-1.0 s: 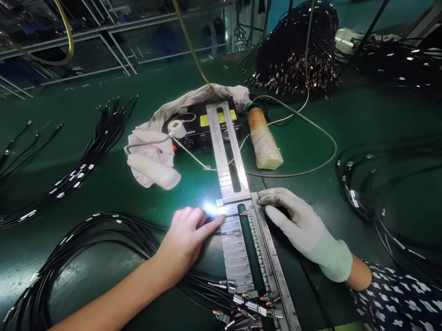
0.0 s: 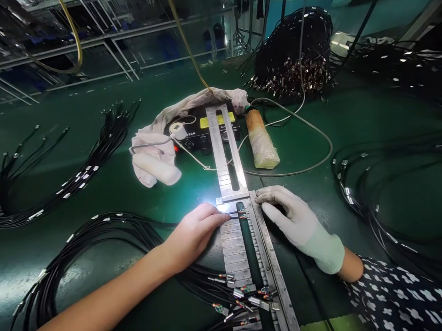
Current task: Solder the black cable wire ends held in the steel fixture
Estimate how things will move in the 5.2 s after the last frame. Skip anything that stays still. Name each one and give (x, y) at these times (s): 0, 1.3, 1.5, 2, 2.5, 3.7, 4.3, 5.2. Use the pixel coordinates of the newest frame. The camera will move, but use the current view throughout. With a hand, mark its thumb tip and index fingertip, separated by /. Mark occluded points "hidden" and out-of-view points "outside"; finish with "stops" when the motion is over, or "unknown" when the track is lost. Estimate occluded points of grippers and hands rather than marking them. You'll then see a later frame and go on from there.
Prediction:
black cable with stripped wire ends: (218, 216) hidden hidden (198, 228) (198, 228) (198, 228) hidden hidden
black cable with stripped wire ends: hidden (220, 227) (220, 226) (214, 229) (199, 234) (199, 234) hidden hidden
black cable with stripped wire ends: hidden hidden hidden hidden (213, 281) (191, 279) (222, 250) (222, 248)
left hand: (216, 224)/(231, 221) (217, 231)/(232, 227) (220, 230)/(232, 227) (212, 243)/(229, 229) (220, 280)/(223, 287) (189, 279)/(191, 282) (238, 256)/(242, 244) (217, 257)/(231, 249)
right hand: (265, 205)/(257, 204) (269, 215)/(261, 211) (269, 215)/(261, 211) (269, 216)/(261, 213) (269, 216)/(262, 215) (269, 216)/(261, 216) (270, 217)/(262, 216) (269, 222)/(262, 224)

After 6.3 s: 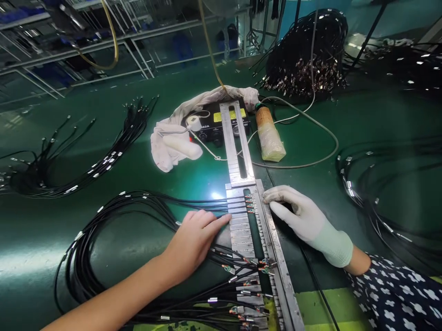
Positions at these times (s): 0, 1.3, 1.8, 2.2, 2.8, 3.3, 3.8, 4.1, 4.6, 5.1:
black cable with stripped wire ends: hidden (229, 219) (226, 220) (227, 217) (224, 219) (225, 217) (225, 218) (215, 221) stops
black cable with stripped wire ends: hidden hidden hidden hidden hidden hidden hidden (212, 250) (201, 256) (189, 240)
left hand: (216, 235)/(232, 222) (226, 223)/(239, 219) (226, 226)/(240, 220) (238, 222)/(250, 214) (225, 225)/(237, 216) (232, 224)/(252, 218) (232, 226)/(247, 222) (210, 252)/(219, 250) (203, 254)/(200, 260) (186, 240)/(187, 241)
right hand: (272, 205)/(266, 206) (275, 211)/(269, 211) (275, 210)/(269, 210) (275, 210)/(269, 212) (275, 209)/(268, 209) (275, 209)/(268, 212) (276, 213)/(270, 216) (279, 222)/(273, 223) stops

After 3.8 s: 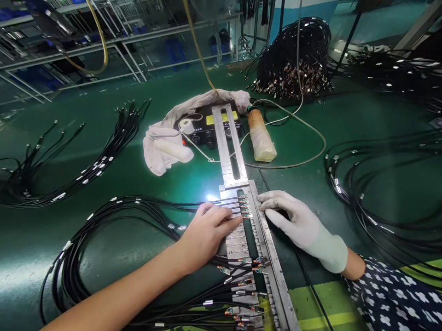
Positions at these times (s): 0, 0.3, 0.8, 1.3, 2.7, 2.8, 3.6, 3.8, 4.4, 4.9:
black cable with stripped wire ends: (220, 220) (210, 223) (210, 223) (210, 223) hidden hidden hidden hidden hidden hidden
black cable with stripped wire ends: hidden (207, 252) (196, 259) (183, 243) (222, 223) (223, 222) (216, 223) hidden hidden hidden
left hand: (226, 228)/(241, 223) (205, 255)/(213, 251) (198, 257)/(195, 263) (180, 244)/(182, 245) (220, 230)/(238, 224) (221, 229)/(238, 224) (205, 234)/(214, 229) (214, 239)/(230, 226) (207, 231)/(210, 232) (213, 270)/(221, 269)
right hand: (268, 213)/(263, 215) (272, 221)/(266, 222) (271, 220)/(266, 222) (270, 220)/(266, 222) (272, 218)/(265, 220) (272, 218)/(265, 219) (274, 233)/(251, 226) (276, 234)/(251, 226) (273, 230)/(251, 223) (274, 231)/(252, 223)

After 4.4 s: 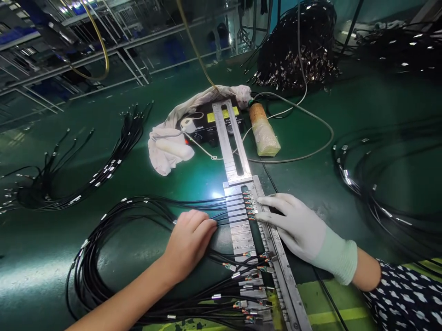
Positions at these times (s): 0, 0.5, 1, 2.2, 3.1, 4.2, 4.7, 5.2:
black cable with stripped wire ends: hidden (225, 258) (231, 241) (227, 227) (219, 232) hidden hidden hidden
black cable with stripped wire ends: hidden hidden hidden hidden (217, 247) (230, 234) (233, 235) hidden
black cable with stripped wire ends: hidden hidden hidden hidden hidden hidden (231, 248) (234, 239)
left hand: (213, 227)/(216, 227) (220, 264)/(228, 263) (227, 243)/(236, 241) (220, 234)/(239, 227) (211, 249)/(220, 248) (227, 247)/(243, 233) (221, 259)/(240, 250) (232, 252)/(248, 240)
right hand: (279, 225)/(256, 218) (280, 226)/(257, 218) (279, 218)/(262, 201) (279, 218)/(263, 205) (279, 220)/(266, 210) stops

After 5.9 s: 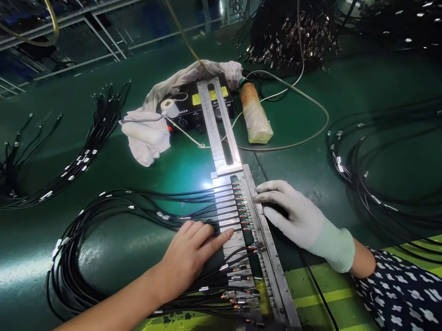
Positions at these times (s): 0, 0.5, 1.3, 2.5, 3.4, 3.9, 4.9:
black cable with stripped wire ends: (220, 234) (220, 232) (202, 215) hidden hidden hidden hidden
black cable with stripped wire ends: hidden hidden hidden (168, 259) (190, 240) (164, 263) (201, 224)
left hand: (211, 244)/(232, 232) (229, 226)/(239, 216) (206, 252)/(202, 228) (166, 263)/(167, 268) (185, 249)/(185, 239) (165, 270)/(162, 263) (194, 232)/(221, 224)
right hand: (267, 208)/(256, 203) (259, 210)/(254, 194) (241, 187)/(240, 172) (253, 199)/(249, 185) (257, 197)/(250, 190) (252, 208)/(244, 198) (255, 201)/(247, 193)

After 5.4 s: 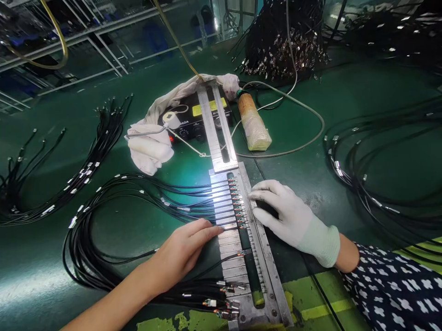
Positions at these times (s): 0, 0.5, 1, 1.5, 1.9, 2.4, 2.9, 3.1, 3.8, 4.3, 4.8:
black cable with stripped wire ends: (207, 232) (209, 234) (197, 240) hidden hidden hidden hidden hidden hidden hidden hidden
black cable with stripped wire ends: (218, 264) (216, 257) (215, 251) (217, 236) (218, 237) (214, 235) hidden hidden hidden hidden hidden
black cable with stripped wire ends: hidden hidden hidden hidden hidden hidden (217, 250) (219, 248) (220, 247) (213, 247) (203, 282)
left hand: (204, 240)/(226, 233) (227, 241)/(242, 228) (212, 266)/(222, 259) (214, 251)/(230, 238) (214, 248)/(231, 238) (208, 260)/(223, 244) (214, 253)/(231, 246) (220, 254)/(236, 246) (226, 255)/(232, 248) (204, 248)/(211, 257) (202, 277)/(202, 293)
right hand: (258, 208)/(248, 200) (257, 206)/(250, 199) (257, 207)/(250, 201) (256, 207)/(250, 200) (257, 206)/(249, 200) (257, 207)/(251, 201) (257, 208)/(251, 203) (257, 207)/(251, 203) (256, 206)/(250, 202) (260, 209)/(253, 203) (247, 261)/(252, 278)

